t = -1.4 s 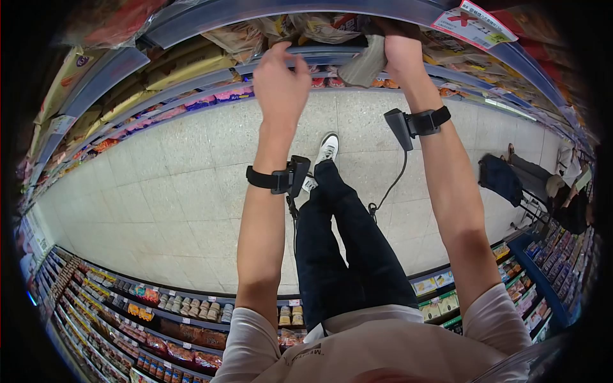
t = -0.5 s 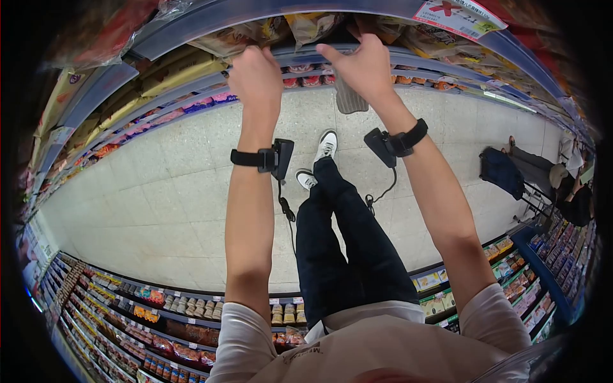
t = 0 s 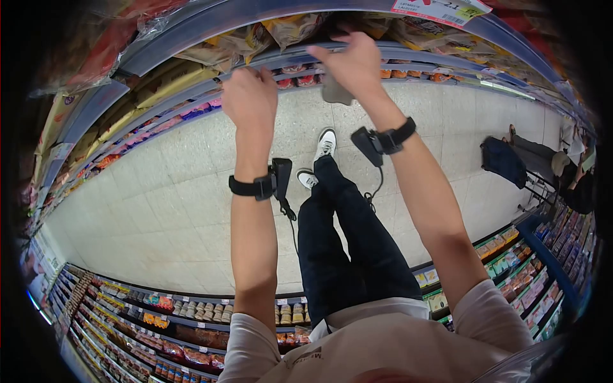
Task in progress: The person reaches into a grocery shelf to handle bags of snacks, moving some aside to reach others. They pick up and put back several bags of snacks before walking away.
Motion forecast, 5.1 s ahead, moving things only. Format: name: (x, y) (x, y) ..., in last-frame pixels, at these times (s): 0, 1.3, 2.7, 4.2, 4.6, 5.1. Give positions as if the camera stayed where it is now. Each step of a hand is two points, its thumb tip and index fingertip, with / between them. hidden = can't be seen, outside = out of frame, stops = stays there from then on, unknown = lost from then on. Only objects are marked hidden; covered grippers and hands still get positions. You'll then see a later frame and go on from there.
grey cloth: (335, 90) (414, 102) (367, 75) (420, 83) (436, 97) (424, 75)
yellow-topped clear snack bag: (369, 26) (405, 50) (339, 25) (360, 31) stops
yellow-topped clear snack bag: hidden hidden hidden (414, 26) (434, 39) (400, 34)
left hand: (263, 71)/(253, 77) (338, 49)/(321, 38) (326, 46)/(315, 49) (350, 117)/(351, 111) (392, 85)/(373, 68) (408, 52)/(377, 41)
right hand: (310, 51)/(338, 40) (438, 66)/(439, 66) (351, 28)/(366, 17) (428, 39)/(422, 36) (449, 56)/(441, 52) (432, 31)/(423, 27)

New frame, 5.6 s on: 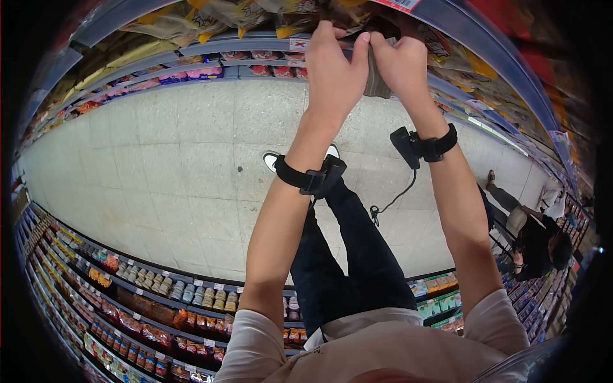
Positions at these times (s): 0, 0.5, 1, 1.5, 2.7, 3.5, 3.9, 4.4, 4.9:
grey cloth: (376, 81) (369, 75) (392, 110) (412, 99) (408, 89) (397, 91) (387, 85) (444, 127) (446, 108)
yellow-topped clear snack bag: hidden (425, 40) (425, 40) (425, 45) (400, 34) (383, 31) stops
yellow-topped clear snack bag: hidden hidden hidden hidden hidden (468, 69) (468, 69) (468, 69) (478, 80)
left hand: (363, 34)/(343, 34) (322, 68)/(316, 53) (338, 91)/(335, 76) (355, 112)/(355, 97) (376, 38)/(371, 34) (378, 154)/(382, 147) (354, 148)/(360, 141) (331, 154)/(338, 146) (345, 154)/(352, 145)
right hand: (373, 28)/(380, 22) (351, 32)/(367, 23) (380, 65)/(390, 68) (439, 59)/(439, 57) (415, 44)/(420, 43) (379, 43)/(406, 37) (369, 43)/(389, 42) (461, 89)/(479, 94) (477, 90)/(476, 90)

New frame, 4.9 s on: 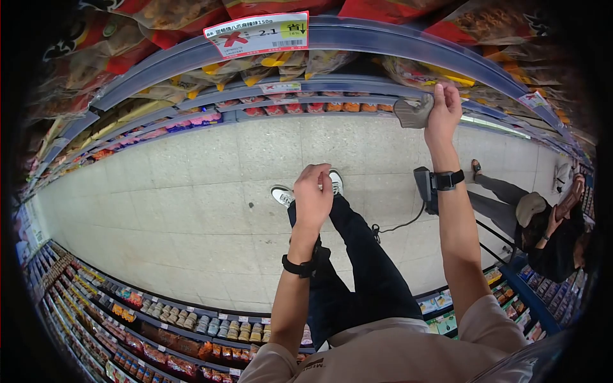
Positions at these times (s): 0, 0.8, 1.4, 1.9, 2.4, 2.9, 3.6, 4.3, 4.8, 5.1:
grey cloth: (412, 112) (408, 116) (390, 114) (373, 110) (432, 124) (432, 116) (439, 130) (446, 138) (427, 101) (423, 125)
yellow-topped clear snack bag: (421, 75) (384, 83) (366, 62) (356, 65) (361, 64) stops
yellow-topped clear snack bag: hidden hidden hidden hidden (434, 77) (438, 81) (426, 86) (442, 96) (402, 73) (402, 71)
left hand: (322, 175)/(327, 166) (369, 111)/(365, 115) (352, 68)/(351, 76) (356, 152)/(356, 145) (338, 204)/(338, 199) (356, 163)/(356, 157) (395, 109)/(387, 74) (383, 105)/(383, 77) (384, 85)/(378, 84) (383, 78)/(380, 80)
right hand: (437, 85)/(437, 85) (415, 71)/(408, 69) (372, 72)/(384, 59) (354, 71)/(369, 62) (441, 88)/(454, 86) (458, 87)/(458, 86) (457, 94)/(452, 91) (458, 99)/(454, 93) (434, 65)/(427, 59) (404, 81)/(407, 76)

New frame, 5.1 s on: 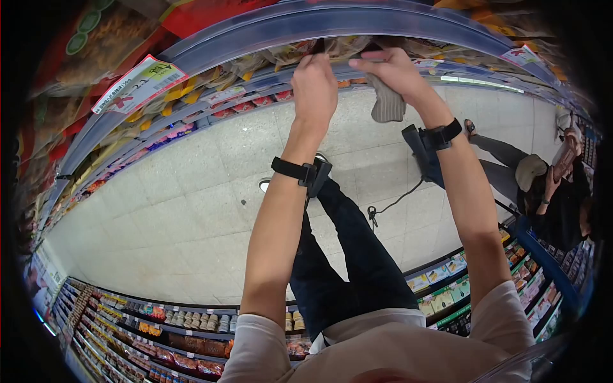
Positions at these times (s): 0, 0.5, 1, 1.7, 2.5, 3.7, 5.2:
grey cloth: (387, 101) (369, 89) (399, 134) (417, 78) (448, 100) (428, 101) (447, 109)
yellow-topped clear snack bag: hidden hidden (420, 48) (416, 44) (417, 57) (376, 44) (376, 44)
yellow-topped clear snack bag: hidden hidden hidden hidden hidden (455, 49) (419, 51)
left hand: (327, 59)/(326, 61) (317, 66)/(312, 62) (311, 190)/(315, 184) (332, 185)/(334, 178) (383, 74)/(373, 65) (356, 52)/(349, 56) (411, 62)/(406, 53)
right hand: (353, 56)/(360, 48) (332, 56)/(350, 39) (393, 93)/(409, 82) (429, 47)/(432, 49) (445, 66)/(442, 63) (408, 64)/(417, 65) (430, 74)/(434, 65)

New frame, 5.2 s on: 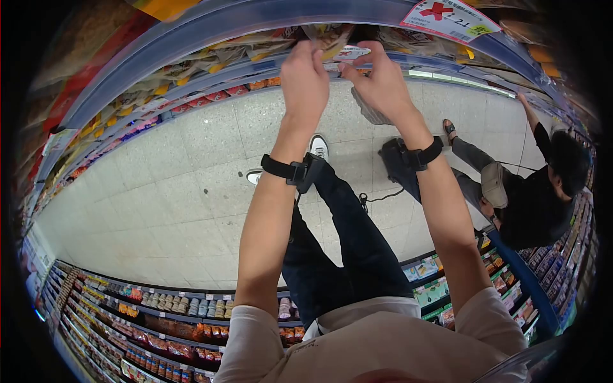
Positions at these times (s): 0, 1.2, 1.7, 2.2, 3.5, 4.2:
grey cloth: (369, 108) (406, 116) (410, 94) (406, 96) (399, 124) (407, 98)
yellow-topped clear snack bag: (330, 40) (303, 38) (318, 33) (318, 33) hidden hidden
yellow-topped clear snack bag: hidden (421, 45) (418, 41) (396, 50) (331, 30) (335, 32)
left hand: (319, 54)/(313, 45) (307, 44)/(297, 55) (345, 66)/(337, 50) (338, 65)/(330, 42) (321, 44)/(315, 48) (334, 45)/(318, 48)
right hand: (343, 67)/(356, 55) (407, 69)/(421, 71) (422, 52)/(424, 54) (413, 61)/(414, 64) (391, 90)/(391, 86) (401, 52)/(412, 48)

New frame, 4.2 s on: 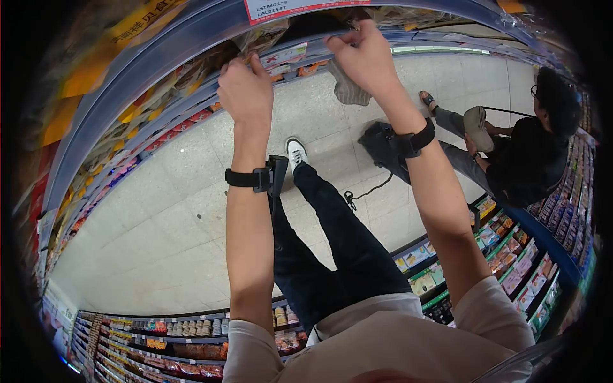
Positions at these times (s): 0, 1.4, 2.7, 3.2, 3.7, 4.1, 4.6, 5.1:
grey cloth: (349, 86) (283, 66) (304, 71) (373, 97) (384, 72) (318, 77) (406, 59) (365, 57)
yellow-topped clear snack bag: (350, 19) (257, 37) (259, 35) (260, 39) hidden hidden hidden hidden
yellow-topped clear snack bag: hidden hidden hidden (371, 23) (359, 23) (316, 19) (328, 26) (331, 20)
left hand: (256, 55)/(243, 63) (254, 51)/(244, 57) (274, 77)/(269, 64) (301, 43)/(287, 44) (296, 35)/(283, 43) (282, 36)/(275, 38) (324, 48)/(298, 51) (339, 25)/(312, 43)
right hand: (326, 38)/(342, 29) (293, 33)/(298, 42) (284, 42)/(294, 44) (362, 44)/(375, 48) (385, 26)/(385, 29) (309, 34)/(315, 37) (412, 14)/(414, 22) (363, 20)/(373, 23)

